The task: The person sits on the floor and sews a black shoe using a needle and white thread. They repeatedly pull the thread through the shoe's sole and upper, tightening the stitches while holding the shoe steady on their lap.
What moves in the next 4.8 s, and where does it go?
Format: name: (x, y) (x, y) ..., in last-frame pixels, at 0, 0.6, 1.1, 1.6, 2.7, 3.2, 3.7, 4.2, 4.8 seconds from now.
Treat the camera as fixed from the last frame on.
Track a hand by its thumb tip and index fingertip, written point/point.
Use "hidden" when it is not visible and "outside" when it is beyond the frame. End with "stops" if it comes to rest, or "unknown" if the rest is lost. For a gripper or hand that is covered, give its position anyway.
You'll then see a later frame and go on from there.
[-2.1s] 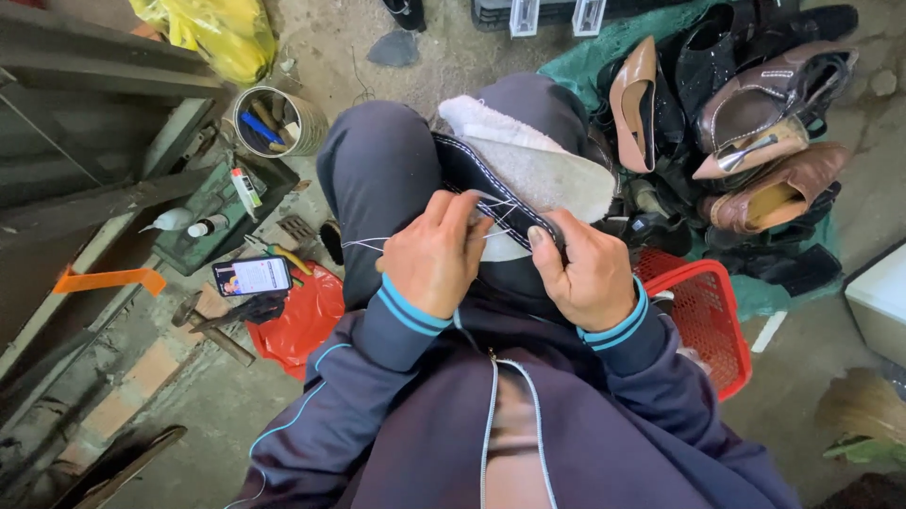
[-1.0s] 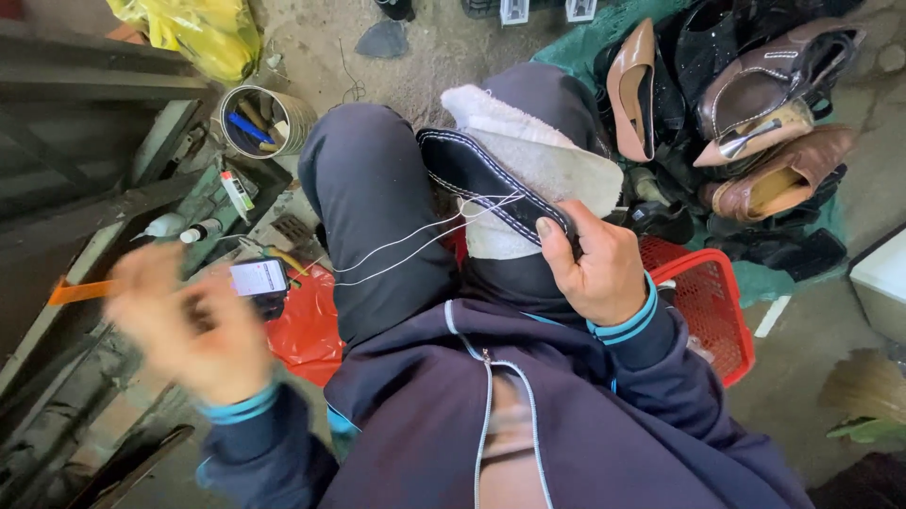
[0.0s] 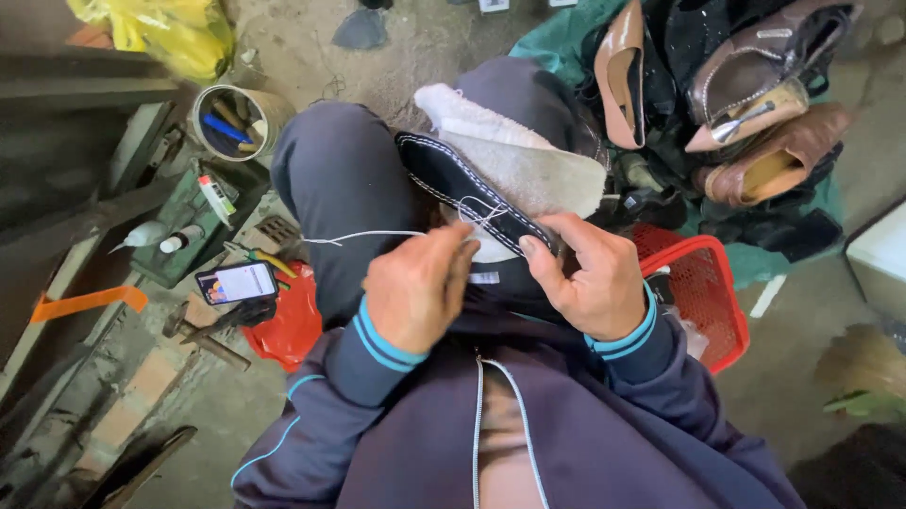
black shoe sole with white stitching: (473, 194) (464, 195) (472, 193) (480, 184) (480, 170) (467, 184) (452, 178) (429, 242) (430, 403)
stitching awl needle: (392, 307) (508, 311) (506, 305) (512, 287) (520, 201) (491, 213) (494, 206) (421, 253) (415, 378)
white thread: (460, 221) (581, 210) (391, 225) (391, 225) (391, 225) (391, 225) (391, 225) (435, 247) (467, 460)
left hand: (476, 248)/(472, 233) (479, 270)/(501, 233) (474, 263)/(507, 220) (482, 254)/(515, 209) (474, 243)/(513, 210) (436, 259)/(474, 220) (454, 241)/(483, 204) (410, 274)/(412, 261) (396, 396)/(411, 377)
right hand: (528, 241)/(534, 236) (741, 185)/(709, 185) (534, 279)/(538, 220) (550, 239)/(551, 232) (548, 216)/(539, 216) (514, 230)/(516, 220) (500, 226)/(501, 218) (609, 197)/(619, 189) (496, 424)/(479, 433)

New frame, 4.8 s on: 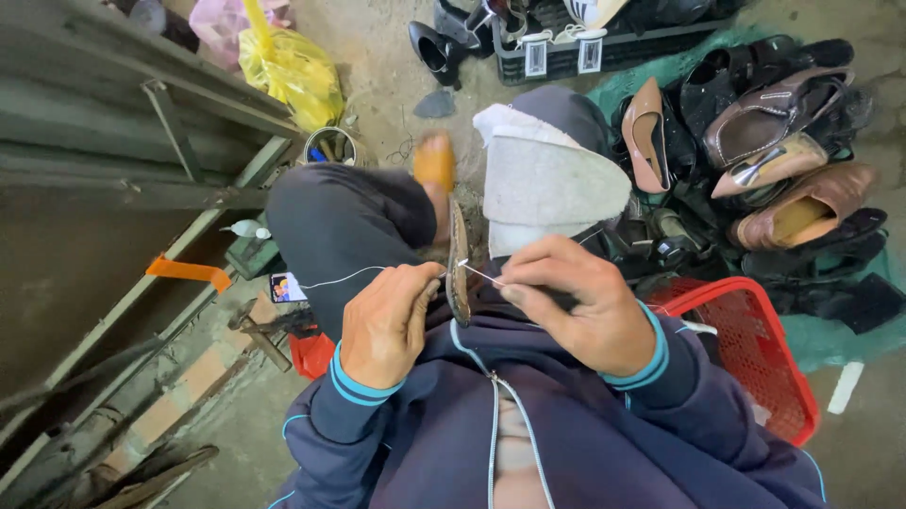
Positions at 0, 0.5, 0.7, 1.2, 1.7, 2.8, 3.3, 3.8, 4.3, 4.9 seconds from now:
black shoe sole with white stitching: (457, 262) (436, 337) (422, 337) (382, 222) (390, 90) (409, 122) (403, 128) (403, 128) (449, 140) (455, 135)
stitching awl needle: (447, 270) (443, 332) (437, 337) (405, 229) (418, 132) (421, 158) (351, 219) (373, 197) (447, 184) (435, 151)
white thread: (481, 274) (454, 365) (463, 330) (406, 222) (425, 127) (423, 146) (391, 183) (405, 172) (434, 145) (456, 136)
left hand: (430, 282)/(444, 271) (419, 338)/(438, 327) (413, 341)/(432, 330) (384, 242)/(401, 233) (391, 142)/(412, 135) (413, 168)/(417, 159) (371, 218)/(338, 238) (391, 183)/(398, 185) (459, 180)/(462, 179) (443, 140)/(447, 134)
right hand: (509, 283)/(495, 286) (496, 332)/(486, 328) (531, 285)/(532, 271) (448, 216)/(437, 211) (442, 137)/(430, 130) (441, 158)/(433, 154) (443, 161)/(437, 149) (401, 200)/(414, 144) (485, 164)/(491, 170) (491, 156)/(499, 172)

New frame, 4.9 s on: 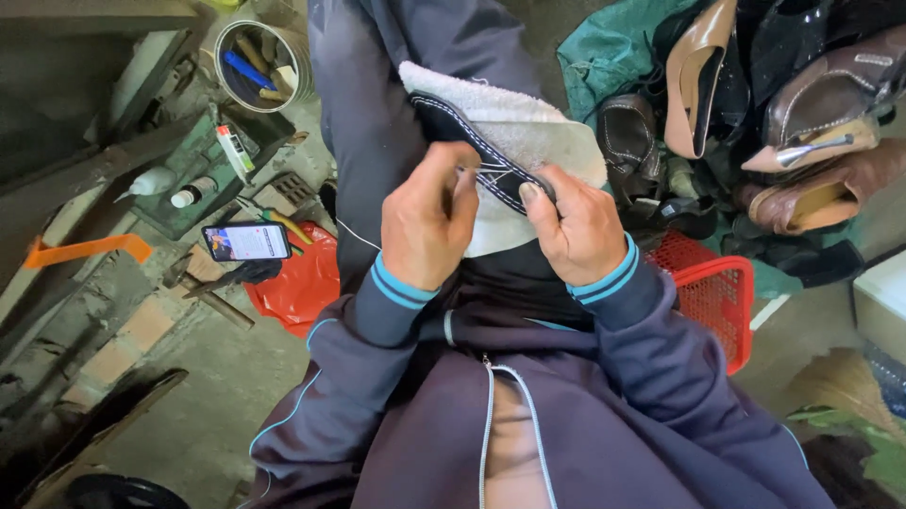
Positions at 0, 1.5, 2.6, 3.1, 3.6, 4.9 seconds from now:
black shoe sole with white stitching: (481, 153) (459, 171) (438, 174) (454, 162) (486, 141) (482, 140)
stitching awl needle: (456, 191) (343, 268) (449, 279) (480, 265) (519, 220) (511, 168)
white thread: (488, 174) (402, 227) (471, 216) (460, 173) stops
left hand: (466, 172)/(474, 168) (337, 236)/(328, 214) (453, 244)/(451, 213) (475, 232)/(480, 202) (504, 229)/(508, 169) (465, 220)/(501, 180)
right hand: (529, 187)/(533, 199) (482, 205)/(494, 191) (508, 237)/(526, 273) (501, 247)/(509, 197) (546, 180)/(535, 174) (534, 173)/(530, 186)

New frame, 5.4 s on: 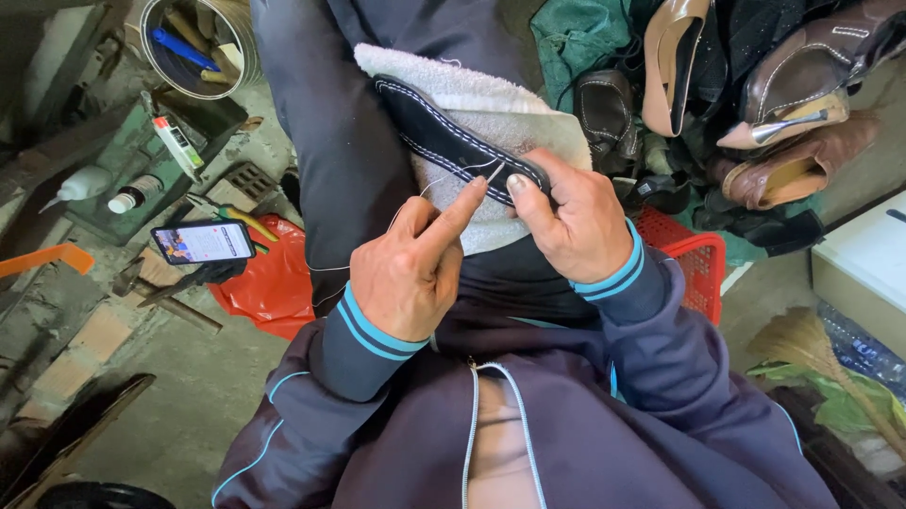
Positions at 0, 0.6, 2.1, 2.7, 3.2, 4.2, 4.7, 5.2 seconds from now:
black shoe sole with white stitching: (462, 139) (445, 167) (428, 195) (434, 191) (420, 199) (437, 199) (445, 177) (446, 162)
stitching awl needle: (494, 174) (484, 177) (391, 241) (441, 213) (373, 241) (403, 286) (392, 235) (479, 222)
white thread: (439, 180) (439, 180) (481, 211) (468, 220) (432, 225) (424, 240) (443, 201) (455, 184)
left hand: (443, 231)/(482, 185) (429, 233)/(475, 185) (384, 249)/(375, 224) (433, 235)/(430, 222) (405, 251)/(347, 274) (426, 281)/(430, 276) (425, 200)/(416, 203) (451, 199)/(461, 190)
right hand: (517, 178)/(508, 191) (486, 209)/(492, 198) (558, 184)/(549, 172) (499, 217)/(482, 215) (471, 229)/(459, 189) (458, 244)/(468, 224) (491, 226)/(500, 227) (504, 217)/(516, 229)

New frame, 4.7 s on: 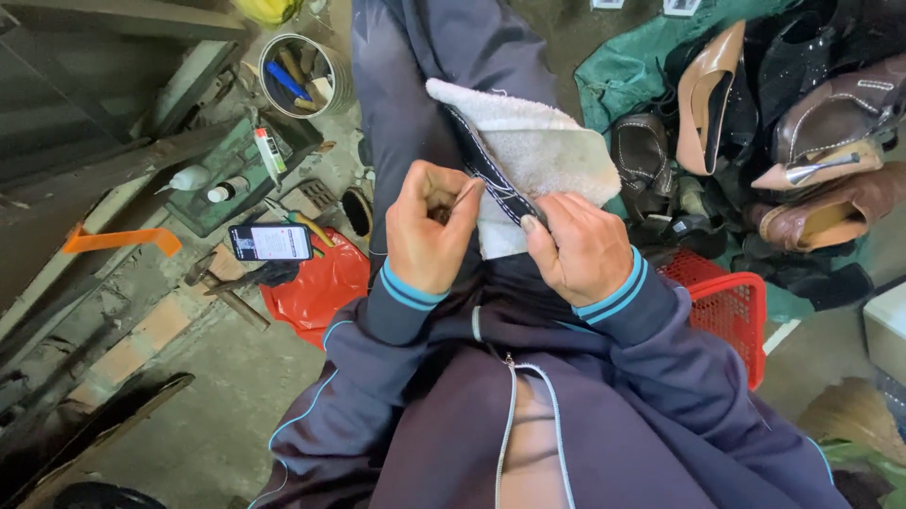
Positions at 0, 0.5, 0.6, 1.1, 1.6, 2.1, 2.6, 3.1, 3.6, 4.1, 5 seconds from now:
black shoe sole with white stitching: (493, 175) (494, 163) (493, 163) (501, 162) (494, 166) (483, 175) (494, 163) (510, 150) (509, 146) (510, 148) (490, 171)
stitching awl needle: (446, 211) (520, 214) (494, 217) (204, 356) (451, 257) (490, 267) (524, 257) (557, 238) (546, 174) (548, 177) (528, 189)
white thread: (491, 187) (500, 181) (507, 195) (394, 249) (457, 217) (575, 185) (427, 242) stops
left hand: (476, 183)/(469, 184) (496, 191)/(505, 184) (504, 207)/(508, 206) (229, 354)/(223, 371) (447, 237)/(428, 193) (472, 259)/(496, 217) (509, 237)/(522, 204) (536, 232)/(550, 184) (511, 220)/(537, 188) (513, 221)/(541, 189) (477, 232)/(517, 194)
right hand: (530, 217)/(538, 224) (542, 211)/(552, 227) (538, 214)/(547, 225) (549, 207)/(552, 221) (537, 220)/(546, 213) (694, 146)/(689, 173) (540, 228)/(541, 195) (567, 195)/(559, 192) (573, 181)/(559, 192) (571, 184)/(556, 193) (528, 214)/(536, 213)

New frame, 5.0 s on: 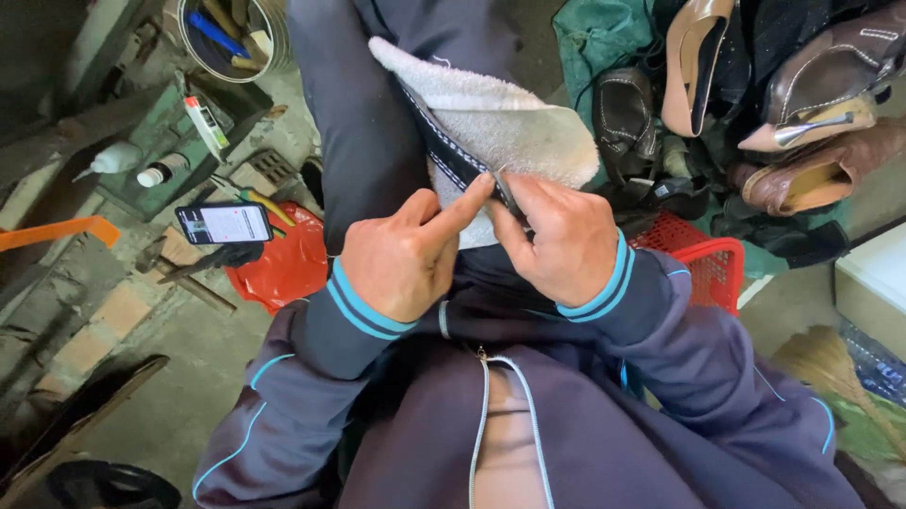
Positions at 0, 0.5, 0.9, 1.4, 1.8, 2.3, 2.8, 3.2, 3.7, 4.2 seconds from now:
black shoe sole with white stitching: (453, 153) (432, 162) (432, 161) (423, 169) (420, 175) (414, 177) (443, 178) (440, 183) (456, 166) (451, 161)
stitching awl needle: (497, 173) (433, 206) (439, 202) (413, 221) (349, 257) (367, 258) (401, 235) (413, 312) (382, 231) (440, 220)
white thread: (500, 177) (465, 188) (467, 209) (445, 210) (392, 232) (400, 217) (432, 199) (401, 245) (442, 200) (463, 188)
left hand: (441, 222)/(483, 179) (424, 223)/(422, 203) (435, 218)/(427, 215) (423, 231)/(396, 245) (372, 259)/(341, 283) (394, 242)/(395, 222) (429, 214)/(416, 191) (449, 292)/(449, 294) (403, 195)/(392, 183) (457, 197)/(462, 190)
right hand: (497, 202)/(506, 200) (488, 194)/(493, 156) (504, 222)/(480, 221) (469, 219)/(446, 193) (474, 237)/(461, 238) (417, 279)/(423, 213) (461, 227)/(464, 201) (461, 222)/(462, 204) (494, 212)/(501, 197) (489, 220)/(510, 214)

